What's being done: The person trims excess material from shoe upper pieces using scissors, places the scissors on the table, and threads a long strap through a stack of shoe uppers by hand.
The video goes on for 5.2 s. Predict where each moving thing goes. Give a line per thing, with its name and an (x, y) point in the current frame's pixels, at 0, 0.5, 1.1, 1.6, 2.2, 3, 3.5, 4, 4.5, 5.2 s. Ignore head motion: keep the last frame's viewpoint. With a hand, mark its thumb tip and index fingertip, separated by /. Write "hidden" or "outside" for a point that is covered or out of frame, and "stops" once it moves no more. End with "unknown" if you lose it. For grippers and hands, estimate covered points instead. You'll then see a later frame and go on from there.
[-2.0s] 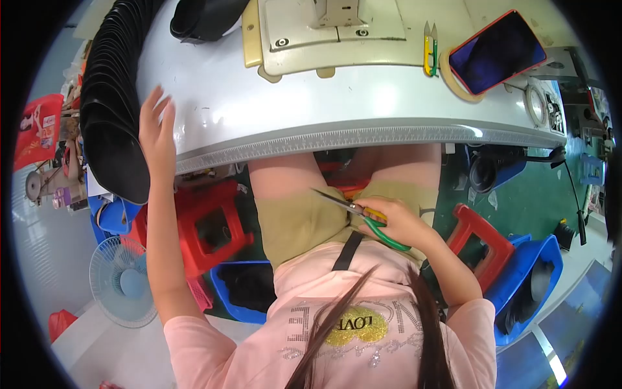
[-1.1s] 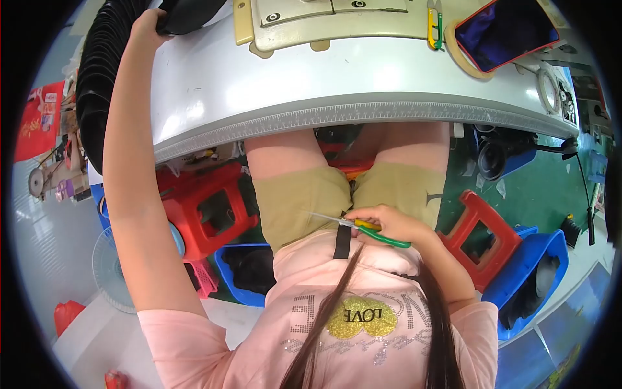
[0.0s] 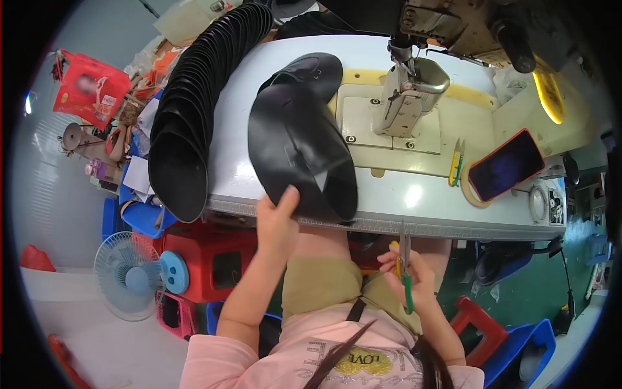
green and yellow scissors: (404, 266) (383, 257) (390, 266) (395, 267) (396, 266) (400, 262) (402, 264) (393, 242) (376, 240) (405, 243)
black leather shoe upper: (299, 151) (300, 180) (315, 195) (323, 199) (333, 188) (323, 184) (327, 185) (305, 160) (348, 181) (371, 228)
left hand: (293, 188)/(289, 173) (305, 223)/(308, 197) (334, 224)/(330, 198) (339, 230)/(335, 203) (325, 222)/(328, 190) (344, 229)/(342, 211) (343, 224)/(338, 206) (325, 191)/(341, 185) (328, 187)/(358, 168) (364, 216)/(360, 209)
right hand: (381, 278)/(391, 247) (371, 281)/(376, 242) (380, 287)/(378, 258) (386, 289)/(389, 257) (384, 293)/(390, 257) (384, 289)/(390, 251) (388, 292)/(393, 253) (378, 259)/(394, 221) (370, 260)/(382, 229) (392, 269)/(405, 224)

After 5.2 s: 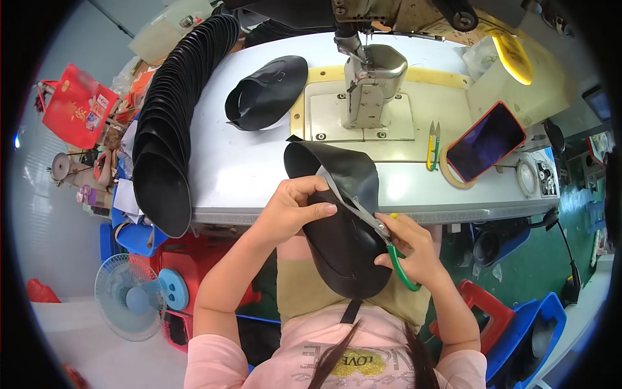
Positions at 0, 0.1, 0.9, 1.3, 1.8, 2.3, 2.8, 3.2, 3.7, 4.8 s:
green and yellow scissors: (383, 233) (384, 233) (373, 240) (381, 243) (392, 247) (397, 251) (393, 255) (392, 257) (401, 276) (392, 288)
black leather shoe upper: (343, 222) (343, 221) (330, 219) (329, 218) (330, 230) (322, 236) (319, 239) (328, 229) (311, 245) (317, 255)
left hand: (334, 210)/(330, 204) (335, 208)/(328, 204) (322, 214)/(312, 206) (322, 213)/(316, 208) (332, 225)/(321, 214) (338, 230)/(325, 213) (340, 229)/(335, 210) (278, 238)/(284, 242) (281, 250)/(283, 229) (288, 261)/(292, 244)
right hand: (373, 262)/(380, 215) (374, 261)/(379, 214) (364, 268)/(369, 221) (369, 271)/(377, 224) (381, 275)/(388, 231) (386, 279)/(390, 235) (384, 282)/(387, 243) (386, 282)/(387, 249) (391, 304)/(395, 269) (385, 313)/(377, 283)

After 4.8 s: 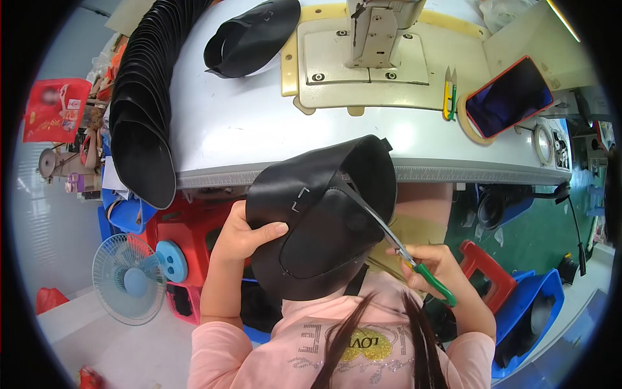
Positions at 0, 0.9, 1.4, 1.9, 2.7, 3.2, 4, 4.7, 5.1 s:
green and yellow scissors: (408, 258) (401, 260) (398, 263) (405, 261) (398, 259) (401, 261) (399, 256) (404, 245) (406, 246)
black leather shoe upper: (319, 219) (322, 220) (313, 221) (323, 206) (331, 199) (332, 198) (326, 214) (361, 204) (344, 215)
left hand: (285, 228)/(287, 207) (287, 231)/(292, 211) (254, 237)/(290, 207) (298, 209)/(310, 177) (307, 213)/(320, 183) (307, 212)/(323, 186) (328, 202)/(342, 182) (320, 214)/(350, 182) (320, 213)/(352, 181)
right hand: (400, 288)/(391, 251) (392, 290)/(383, 253) (391, 290)/(390, 255) (395, 287)/(395, 251) (391, 287)/(381, 256) (395, 290)/(390, 256) (395, 280)/(390, 245) (399, 268)/(392, 241) (398, 272)/(396, 237)

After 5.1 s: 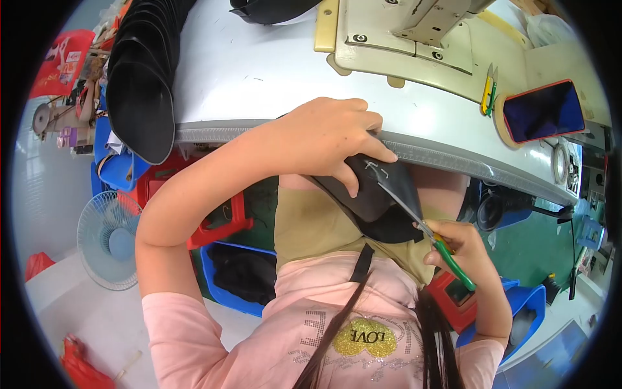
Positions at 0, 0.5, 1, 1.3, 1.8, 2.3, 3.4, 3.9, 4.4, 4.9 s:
green and yellow scissors: (431, 236) (429, 235) (423, 236) (405, 252) (459, 240) (423, 204) (432, 203) (427, 211) (434, 210) (437, 218)
black leather shoe upper: (374, 193) (367, 197) (361, 194) (327, 195) (304, 109) (348, 144) (371, 149) (374, 153) (387, 153) (389, 155)
left hand: (346, 186)/(388, 157) (346, 185)/(388, 159) (362, 184)/(399, 143) (360, 203)/(353, 203) (262, 121)/(273, 91) (327, 186)/(331, 161) (346, 178)/(350, 159) (352, 179)/(355, 162) (370, 184)/(371, 163) (380, 196)/(382, 160)
right hand: (420, 264)/(420, 226) (418, 262)/(420, 227) (413, 266)/(416, 229) (401, 278)/(402, 239) (431, 272)/(448, 217) (405, 235)/(428, 179) (414, 230)/(437, 176) (408, 238)/(430, 183) (411, 234)/(440, 181) (409, 243)/(445, 192)

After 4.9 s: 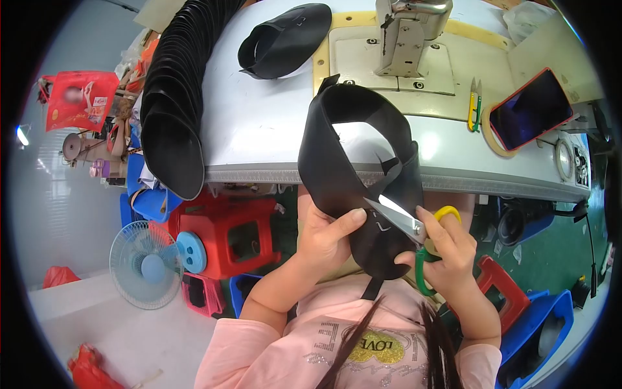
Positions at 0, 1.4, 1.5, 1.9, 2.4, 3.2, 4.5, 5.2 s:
green and yellow scissors: (419, 233) (444, 232) (445, 230) (441, 227) (434, 219) (422, 220) (421, 219) (409, 235)
black leather shoe upper: (363, 185) (358, 192) (358, 194) (361, 199) (288, 215) (164, 152) (162, 134) (170, 132)
left hand: (358, 217)/(359, 189) (321, 203)/(338, 190) (322, 205)/(339, 190) (303, 194)/(322, 179) (241, 211)/(264, 187) (179, 104)/(172, 102) (163, 97)/(158, 93) (247, 53)/(237, 36)
right hand: (398, 258)/(421, 210) (411, 253)/(444, 204) (413, 250)/(444, 202) (411, 244)/(441, 200) (410, 236)/(433, 196) (407, 235)/(420, 198) (407, 233)/(417, 200) (393, 258)/(405, 215)

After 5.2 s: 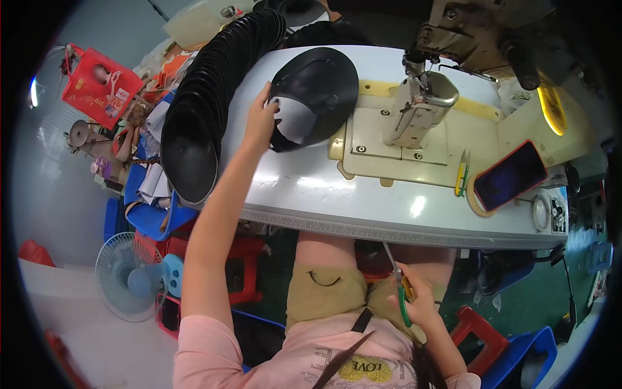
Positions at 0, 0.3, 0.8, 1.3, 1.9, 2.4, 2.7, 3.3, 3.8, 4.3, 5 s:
green and yellow scissors: (399, 280) (393, 279) (391, 278) (405, 285) (409, 284) (410, 285) (412, 288) (414, 291) (411, 292) (411, 293) (404, 266)
black leather shoe upper: (313, 95) (331, 135) (334, 192) (343, 212) (342, 214) (345, 217) (348, 218) (353, 216) (350, 220) (350, 221) (324, 177)
left hand: (280, 104)/(271, 84) (314, 173)/(306, 145) (343, 244)/(347, 223) (351, 250)/(354, 226) (356, 246)/(357, 227) (358, 248)/(358, 228) (364, 256)/(365, 236) (367, 265)/(371, 247) (368, 268)/(368, 247) (367, 269)/(367, 249) (378, 261)/(387, 260)
right hand: (385, 298)/(397, 264) (376, 299)/(387, 256) (376, 302)/(388, 263) (392, 311)/(399, 273) (396, 308)/(399, 275) (396, 308)/(404, 277) (397, 312)/(406, 279) (400, 317)/(404, 282) (397, 318)/(402, 282) (394, 317)/(402, 280) (388, 285)/(398, 255)

